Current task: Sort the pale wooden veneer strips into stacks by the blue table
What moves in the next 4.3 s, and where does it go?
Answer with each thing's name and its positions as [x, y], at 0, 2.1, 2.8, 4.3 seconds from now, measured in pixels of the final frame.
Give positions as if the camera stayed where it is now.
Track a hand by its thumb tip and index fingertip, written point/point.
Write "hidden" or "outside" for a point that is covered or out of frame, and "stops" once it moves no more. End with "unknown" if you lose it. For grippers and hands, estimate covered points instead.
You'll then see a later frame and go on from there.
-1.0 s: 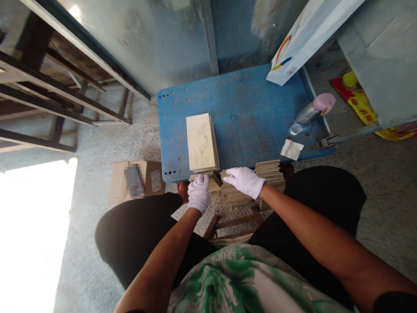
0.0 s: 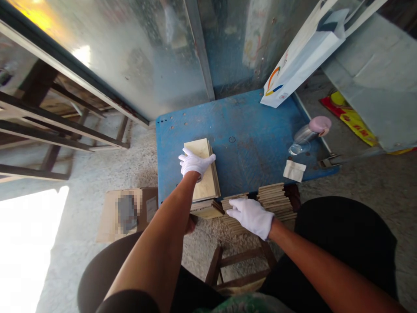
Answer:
pale wooden veneer strip: [201, 170] hidden [204, 214] hidden
right hand: [227, 211]/[231, 211] [229, 231]/[230, 224] [227, 216]/[232, 216] [227, 211]/[231, 214]

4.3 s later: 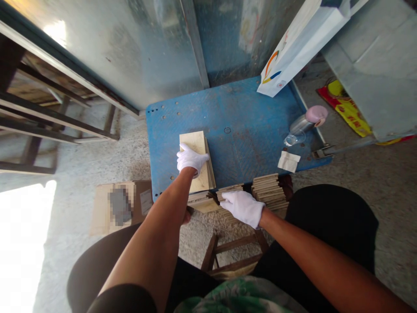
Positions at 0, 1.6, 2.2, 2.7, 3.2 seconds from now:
pale wooden veneer strip: [195, 162] hidden [202, 209] [202, 204] [197, 198]
right hand: [221, 203]/[225, 205] [220, 233]/[217, 222] [221, 207]/[222, 200] [220, 206]/[221, 204] [220, 201]/[220, 197]

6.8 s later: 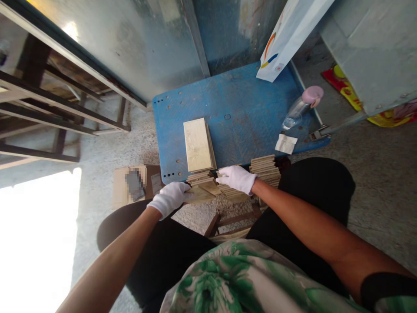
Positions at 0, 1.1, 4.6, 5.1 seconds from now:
pale wooden veneer strip: [199, 193] [198, 173] hidden hidden
pale wooden veneer strip: [197, 144] [197, 144] [206, 194] [202, 186]
left hand: [191, 195]/[189, 196] [202, 170]/[202, 173] [201, 197]/[201, 197] [205, 191]/[206, 192]

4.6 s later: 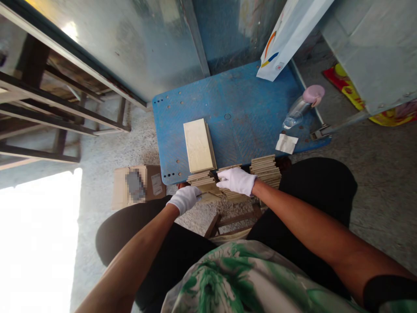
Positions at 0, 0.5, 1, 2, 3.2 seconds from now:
pale wooden veneer strip: [206, 194] [202, 186] [198, 176] hidden hidden
left hand: [201, 197]/[201, 197] [205, 191]/[206, 192] [206, 179]/[206, 183] [211, 136]/[184, 129] unknown
right hand: [217, 185]/[222, 185] [216, 183]/[220, 184] [216, 180]/[220, 180] [216, 180]/[219, 180] [212, 187]/[210, 184]

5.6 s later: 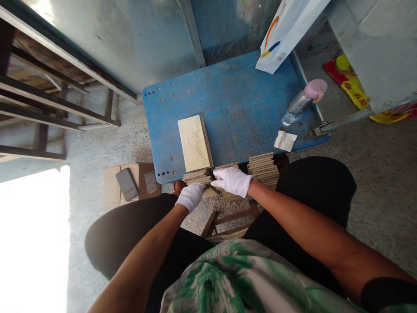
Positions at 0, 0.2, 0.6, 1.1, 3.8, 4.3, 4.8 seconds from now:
pale wooden veneer strip: [194, 143] [194, 143] [194, 143] [192, 129] [200, 193] [199, 193] [187, 174]

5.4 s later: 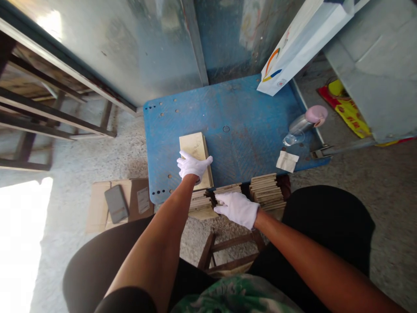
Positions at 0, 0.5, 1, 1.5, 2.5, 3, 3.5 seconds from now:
pale wooden veneer strip: [195, 161] [194, 161] [190, 165] [203, 198] [208, 239] [190, 254] [201, 230]
left hand: [210, 160]/[182, 152] [210, 162]/[182, 152] [205, 165]/[180, 158] [223, 212]/[188, 191] [227, 254]/[197, 217] [173, 247]/[157, 215] [159, 230]/[151, 209]
right hand: [214, 210]/[217, 207] [214, 210]/[217, 206] [213, 207]/[216, 205] [216, 212]/[210, 201] [228, 248]/[227, 228] [206, 250]/[210, 242] [208, 228]/[205, 223]

